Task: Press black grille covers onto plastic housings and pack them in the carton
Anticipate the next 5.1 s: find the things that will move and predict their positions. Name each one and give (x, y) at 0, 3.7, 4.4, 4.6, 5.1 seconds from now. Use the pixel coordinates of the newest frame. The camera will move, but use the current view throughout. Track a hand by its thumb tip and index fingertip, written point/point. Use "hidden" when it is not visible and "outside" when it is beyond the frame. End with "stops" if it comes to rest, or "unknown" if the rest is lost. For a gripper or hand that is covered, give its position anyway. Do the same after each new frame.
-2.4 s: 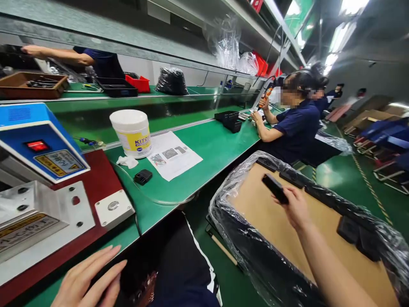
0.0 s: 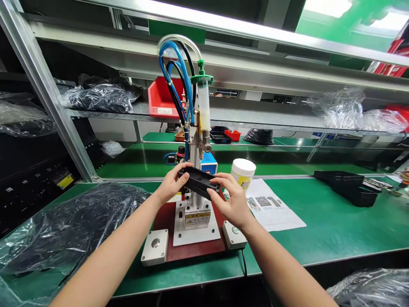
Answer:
black grille cover: hidden hidden hidden outside (203, 236)
left hand: (191, 171)/(194, 165) outside unknown
right hand: (211, 187)/(211, 181) (198, 271)/(203, 280) (194, 283)/(198, 286) outside/(170, 290) (207, 264)/(212, 231)

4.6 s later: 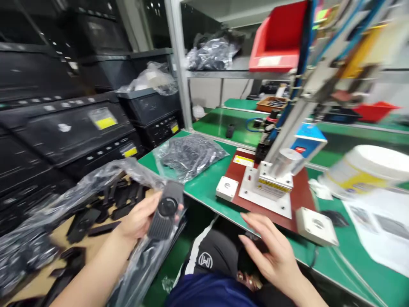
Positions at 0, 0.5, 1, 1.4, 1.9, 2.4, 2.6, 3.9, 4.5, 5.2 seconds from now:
black grille cover: (167, 209) (284, 206) (295, 158) (297, 159) (296, 160) (297, 158) (300, 157) (291, 158) stops
small black insert piece: hidden hidden hidden hidden hidden hidden hidden hidden (179, 175) (185, 166)
left hand: (163, 203)/(173, 202) (267, 187)/(266, 187) (282, 134)/(290, 139) (282, 138)/(290, 144) (283, 138)/(291, 143) (275, 139)/(285, 145) (277, 137)/(284, 142) (178, 172)/(177, 167) (183, 175)/(183, 173) (183, 176)/(185, 177)
right hand: (245, 239)/(242, 221) (286, 226)/(297, 207) (292, 163)/(318, 152) (293, 165)/(315, 156) (290, 163)/(314, 158) (296, 164)/(314, 154) (299, 164)/(311, 152) (321, 246)/(327, 239) (313, 251)/(310, 243) (301, 252)/(296, 246)

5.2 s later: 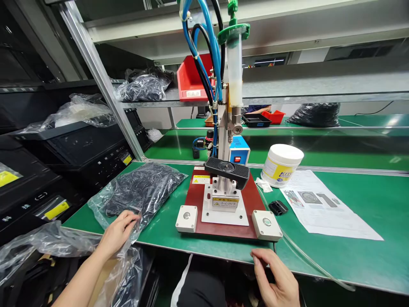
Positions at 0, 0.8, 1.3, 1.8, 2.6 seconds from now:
small black insert piece: (133, 208) (137, 188) (233, 165) hidden hidden
left hand: (136, 220)/(140, 219) (141, 196)/(141, 195) (228, 171)/(233, 168) (233, 185)/(240, 167) (189, 225)/(193, 217)

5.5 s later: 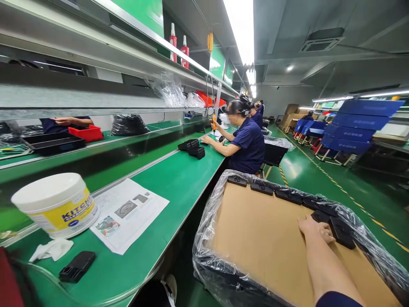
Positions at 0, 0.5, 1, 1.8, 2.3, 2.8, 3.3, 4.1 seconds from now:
black plastic housing: (321, 218) (302, 210) outside hidden hidden hidden hidden hidden
right hand: (300, 214)/(306, 218) (293, 208)/(296, 210) outside unknown

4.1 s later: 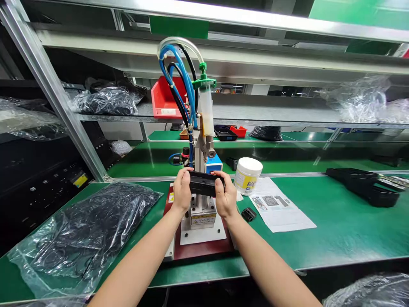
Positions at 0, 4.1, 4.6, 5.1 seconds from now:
black grille cover: hidden hidden outside (180, 292)
left hand: (186, 171)/(193, 170) outside outside (154, 305)/(172, 281)
right hand: (218, 179)/(214, 172) (201, 265)/(202, 260) (201, 265)/(202, 261) outside/(170, 270)

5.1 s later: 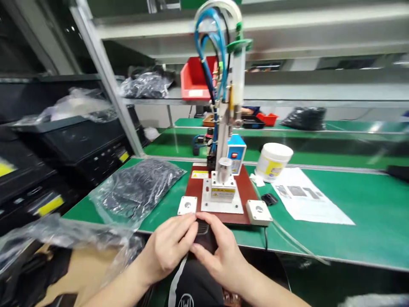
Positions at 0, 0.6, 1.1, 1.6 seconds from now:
black grille cover: (203, 235) (231, 162) (230, 163) (230, 158)
left hand: (183, 239)/(197, 225) (221, 151)/(223, 152) (216, 154)/(221, 155) (212, 147)/(220, 151)
right hand: (191, 253)/(196, 217) (235, 165)/(239, 159) (234, 169)/(236, 162) (233, 165)/(235, 157)

